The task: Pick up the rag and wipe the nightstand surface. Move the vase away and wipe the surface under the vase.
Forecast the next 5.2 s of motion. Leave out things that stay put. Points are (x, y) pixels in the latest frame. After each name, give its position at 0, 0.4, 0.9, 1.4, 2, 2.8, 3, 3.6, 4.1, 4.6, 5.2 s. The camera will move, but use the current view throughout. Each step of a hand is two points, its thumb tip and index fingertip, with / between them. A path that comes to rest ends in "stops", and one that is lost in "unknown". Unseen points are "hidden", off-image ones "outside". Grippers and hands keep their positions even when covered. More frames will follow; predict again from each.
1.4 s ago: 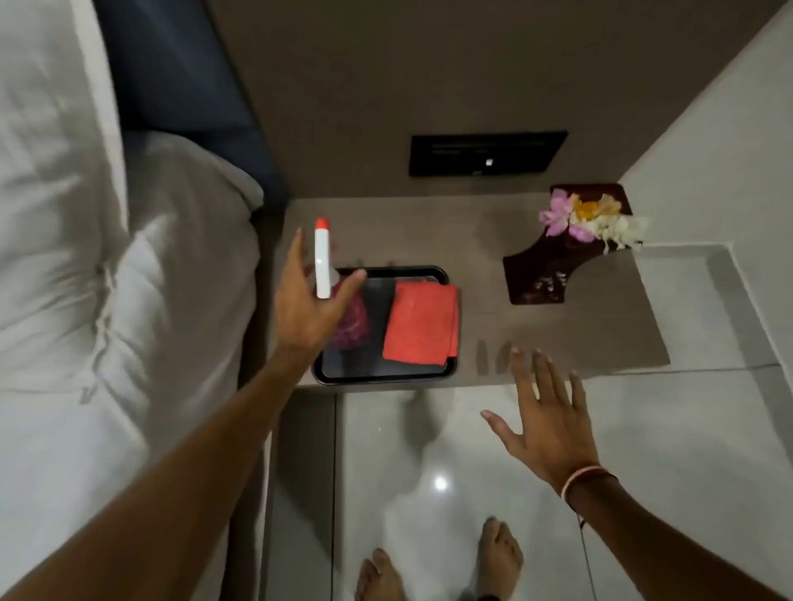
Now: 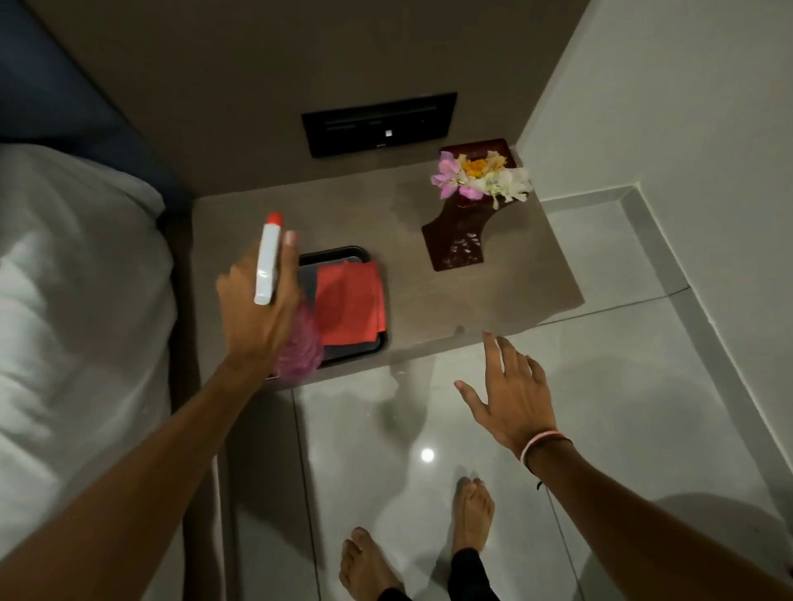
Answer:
pink spray bottle: (291, 326) (247, 285) (293, 274) stops
red folded rag: (349, 302) (349, 302) (343, 303) (361, 302) (526, 329) (502, 274) (527, 234) (474, 267) (471, 223) (474, 270) (486, 214)
dark red vase with flowers: (466, 211) (466, 211) (466, 211) (466, 211) (466, 211) (468, 188) (465, 187) (467, 187) (469, 176) (468, 189) (466, 191)
left hand: (291, 237)/(289, 277) (223, 222)/(238, 254) (260, 260)/(231, 253) (282, 389)/(234, 352) (480, 255)/(444, 218) (493, 156)/(495, 111) (489, 151)/(491, 107) stops
right hand: (459, 379)/(490, 335) (381, 333)/(408, 290) (348, 302)/(374, 276) (367, 299)/(377, 285) (533, 325)/(526, 309) (503, 270)/(510, 265) (515, 237)/(548, 220) (461, 286)/(454, 257) (452, 241)/(454, 207) (478, 291)/(474, 255) (473, 248)/(487, 211)

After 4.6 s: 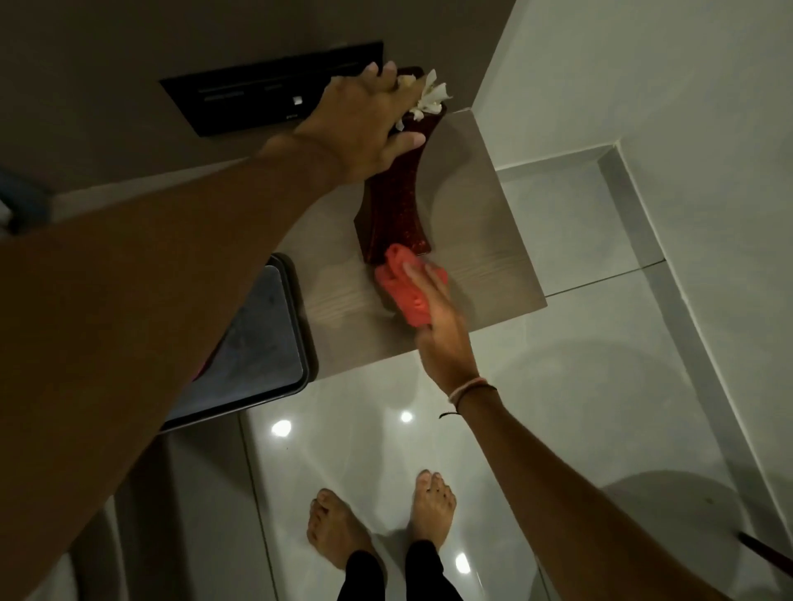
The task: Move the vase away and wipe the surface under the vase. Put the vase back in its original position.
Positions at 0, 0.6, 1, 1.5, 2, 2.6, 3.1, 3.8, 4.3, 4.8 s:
red folded rag: (409, 285) (418, 217) (329, 281) (382, 254) (405, 276) (430, 358) (359, 380) (247, 330) (241, 323) (241, 323)
dark red vase with flowers: (394, 183) (390, 187) (395, 182) (398, 183) (400, 190) (402, 224) (383, 238) (383, 238) (391, 201) (408, 157)
left hand: (415, 137)/(409, 74) (417, 139)/(413, 76) (416, 141)/(416, 77) (418, 143)/(417, 77) (420, 153)/(420, 83) (432, 213)/(439, 146) (302, 264)/(309, 255) (295, 314)/(283, 282) (395, 261)/(386, 213) (380, 229)/(378, 193)
right hand: (416, 309)/(409, 265) (408, 257)/(424, 207) (334, 304)/(325, 267) (370, 294)/(365, 281) (388, 299)/(386, 248) (434, 344)/(434, 323) (390, 340)/(381, 317) (381, 306)/(374, 292) (431, 221)/(415, 227) (419, 205)/(408, 208)

